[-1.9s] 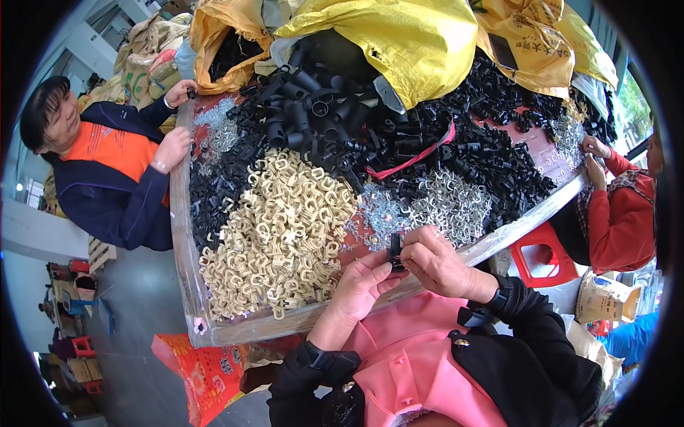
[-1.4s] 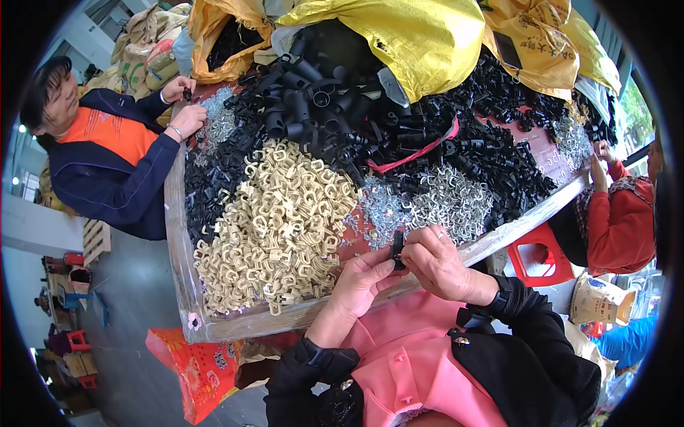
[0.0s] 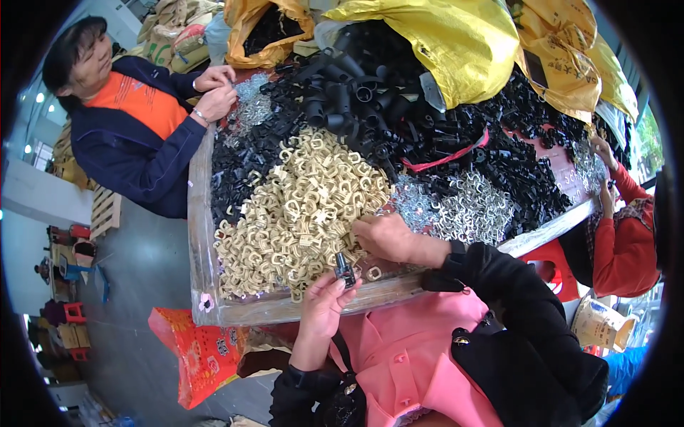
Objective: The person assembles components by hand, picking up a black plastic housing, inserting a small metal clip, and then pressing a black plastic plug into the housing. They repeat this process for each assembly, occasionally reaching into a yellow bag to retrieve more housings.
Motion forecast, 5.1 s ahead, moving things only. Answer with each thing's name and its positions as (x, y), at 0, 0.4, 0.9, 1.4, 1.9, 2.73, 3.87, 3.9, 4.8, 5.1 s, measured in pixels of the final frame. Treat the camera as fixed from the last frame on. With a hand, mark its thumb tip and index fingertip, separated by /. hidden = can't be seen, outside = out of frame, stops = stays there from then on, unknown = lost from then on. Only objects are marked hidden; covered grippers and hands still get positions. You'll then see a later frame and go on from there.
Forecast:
black plastic housing: (344, 269) (363, 253) (381, 250) (394, 248) (353, 252) (369, 256) (424, 220) (425, 217) (420, 213) (427, 222)
beige plastic clip: hidden (378, 253) (394, 247) (399, 266) (356, 262) (370, 267) (424, 232) (425, 230) hidden hidden
small black plastic plug: hidden hidden hidden hidden hidden hidden (450, 220) (447, 220) (426, 223) (429, 231)
left hand: (339, 281)/(343, 269) (355, 266)/(361, 254) (375, 266)/(377, 249) (387, 266)/(390, 254) (355, 265)/(361, 257) (366, 270)/(370, 258) (419, 237)/(419, 227) (420, 235)/(420, 224) (420, 231)/(421, 220) (419, 235)/(424, 228)
right hand: (367, 238)/(361, 228) (384, 253)/(371, 248) (398, 247)/(387, 237) (406, 263)/(402, 256) (462, 229)/(467, 225) (496, 221)/(501, 217) (458, 227)/(457, 217) (454, 228)/(454, 217) (430, 236)/(431, 219) (430, 244)/(434, 223)

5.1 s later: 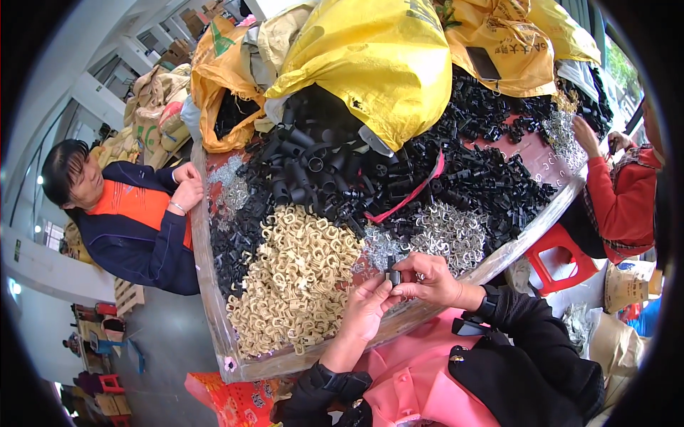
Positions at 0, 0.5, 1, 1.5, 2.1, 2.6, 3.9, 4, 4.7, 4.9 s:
black plastic housing: (391, 270) (398, 281) (377, 281) (347, 274) (365, 281) (383, 297) hidden hidden hidden hidden
beige plastic clip: hidden hidden (376, 291) (342, 282) (357, 286) (373, 298) hidden hidden hidden hidden
black plastic tube: hidden hidden hidden hidden (418, 213) (403, 288) (401, 302) (403, 303) (501, 295) hidden
left hand: (386, 283)/(393, 274) (394, 292)/(401, 283) (372, 292)/(378, 281) (343, 282)/(343, 269) (358, 290)/(358, 276) (375, 303)/(376, 289) (394, 303)/(391, 276) (395, 304)/(393, 276) (404, 268)/(398, 249) (409, 231)/(404, 220)
right hand: (397, 289)/(397, 270) (401, 304)/(398, 282) (372, 198)/(363, 190) (367, 169)/(360, 157) (421, 207)/(406, 212) (399, 292)/(393, 275) (403, 338)/(372, 292) (398, 334)/(375, 288) (498, 313)/(492, 297) (502, 314)/(500, 299)

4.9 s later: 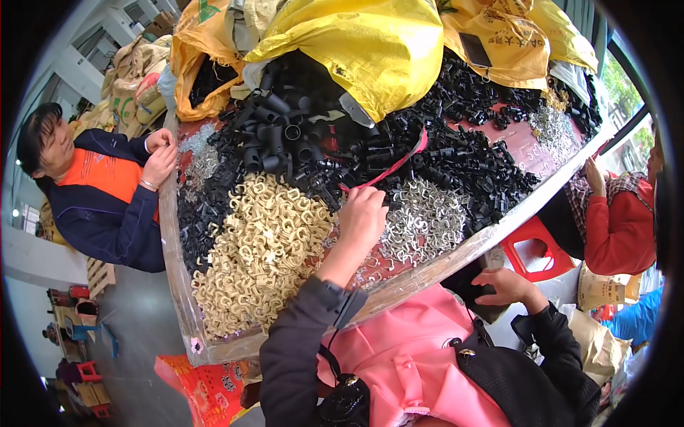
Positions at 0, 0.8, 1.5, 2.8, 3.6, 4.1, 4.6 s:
black plastic housing: hidden (333, 264) (358, 269) (370, 267) (369, 263) stops
left hand: (386, 206)/(381, 194) (342, 273)/(337, 265) (347, 275)/(357, 259) (362, 275)/(372, 268) (360, 270)/(370, 264) (361, 269)/(371, 263) (362, 267)/(372, 258)
right hand: (481, 300)/(479, 284) (383, 259)/(385, 251) (378, 274)/(377, 265) (422, 228)/(423, 225) (418, 221)/(415, 222) (418, 227)/(411, 214) (413, 238)/(398, 223)

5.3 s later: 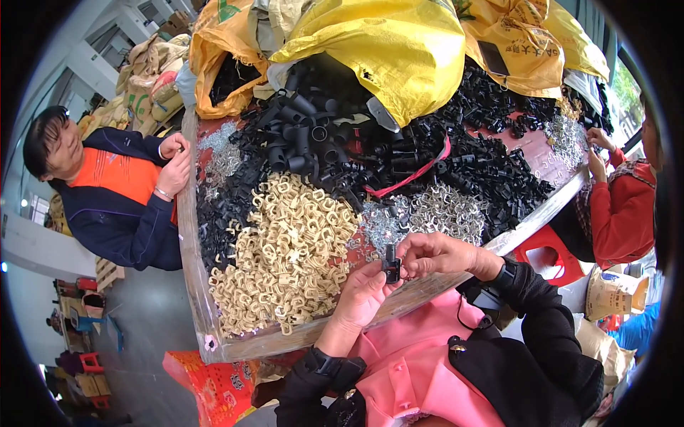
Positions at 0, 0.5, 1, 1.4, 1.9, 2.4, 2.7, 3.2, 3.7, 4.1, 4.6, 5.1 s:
black plastic housing: (391, 265) (391, 267) (393, 270) (385, 264) (310, 248) (362, 253) (374, 248) (385, 267) (389, 276) (389, 277) (358, 243) (355, 233)
beige plastic clip: hidden hidden hidden hidden hidden (375, 258) (388, 253) (393, 271) (391, 274) (390, 273) (361, 253) (357, 241)
left hand: (381, 275)/(393, 261) (378, 274)/(393, 264) (385, 280)/(393, 268) (381, 274)/(386, 263) (315, 261)/(306, 248) (353, 265)/(361, 250) (368, 260)/(376, 246) (375, 267)/(383, 259) (375, 273)/(385, 267) (377, 272)/(388, 268) (363, 256)/(361, 247) (355, 243)/(357, 236)
right hand: (411, 271)/(398, 261) (412, 274)/(412, 269) (407, 277)/(409, 274) (398, 275)/(401, 271) (351, 250)/(344, 246) (367, 243)/(364, 244) (392, 248)/(383, 243) (396, 265)/(384, 257) (391, 271)/(380, 264) (390, 270)/(379, 260) (463, 218)/(466, 211) (487, 204)/(492, 199)

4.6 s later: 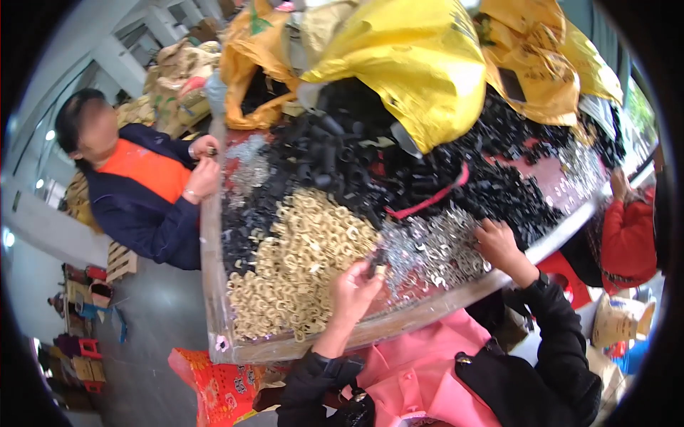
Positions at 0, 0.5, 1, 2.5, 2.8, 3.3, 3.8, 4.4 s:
black plastic housing: (377, 262) (376, 252) (392, 249) (409, 273) (411, 271) (414, 278) (422, 278) (418, 284)
beige plastic clip: (379, 271) (377, 259) (395, 256) (410, 281) (411, 279) (417, 286) (420, 282) hidden
small black plastic plug: hidden hidden hidden hidden (471, 245) (426, 288) (428, 281) (422, 286)
left hand: (381, 274)/(380, 266) (374, 261)/(377, 255) (391, 259)/(394, 252) (403, 284)/(408, 277) (406, 282)/(409, 273) (415, 290)/(413, 273) (416, 284)/(421, 275) (414, 284)/(423, 282)
right hand: (476, 244)/(480, 237) (500, 231)/(505, 227) (503, 233)/(506, 229) (493, 226)/(498, 226) (469, 249)/(473, 257) (425, 298)/(429, 297) (426, 286)/(431, 273) (422, 292)/(427, 277)

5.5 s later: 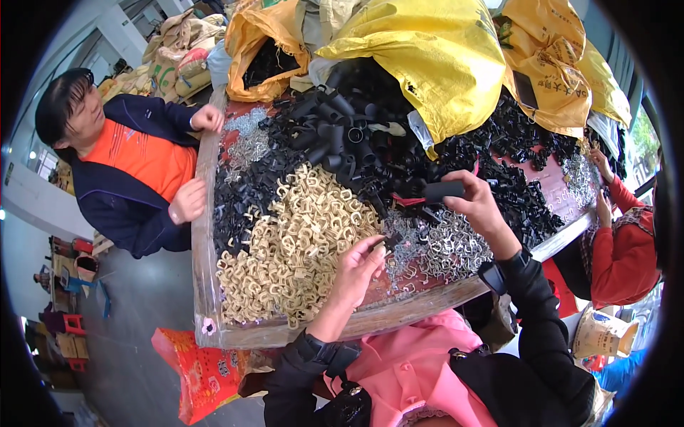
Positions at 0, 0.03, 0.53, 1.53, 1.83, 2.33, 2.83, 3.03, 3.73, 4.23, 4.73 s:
black plastic housing: (390, 242) (392, 245) (404, 269) hidden hidden hidden hidden hidden hidden hidden hidden
beige plastic clip: (381, 249) (383, 251) (394, 270) hidden hidden hidden hidden hidden hidden hidden hidden
black plastic tube: (444, 191) (450, 193) (428, 267) (414, 281) (426, 294) (425, 286) (435, 294) (476, 298) hidden hidden hidden
left hand: (377, 247)/(378, 235) (381, 250)/(382, 238) (398, 274)/(398, 264) (401, 279)/(401, 264) (409, 285)/(398, 256) (417, 295)/(400, 254) (423, 301)/(413, 259) (415, 290)/(410, 256) (407, 220)/(408, 214) (394, 241)/(397, 230) (410, 256)/(410, 246)
right hand: (448, 201)/(444, 183) (453, 198)/(449, 182) (424, 281)/(421, 254) (411, 298)/(403, 265) (428, 327)/(394, 280) (433, 322)/(404, 274) (440, 322)/(420, 290) (471, 320)/(460, 300) (433, 278)/(434, 271) (421, 259)/(425, 253) (426, 251)/(423, 248)

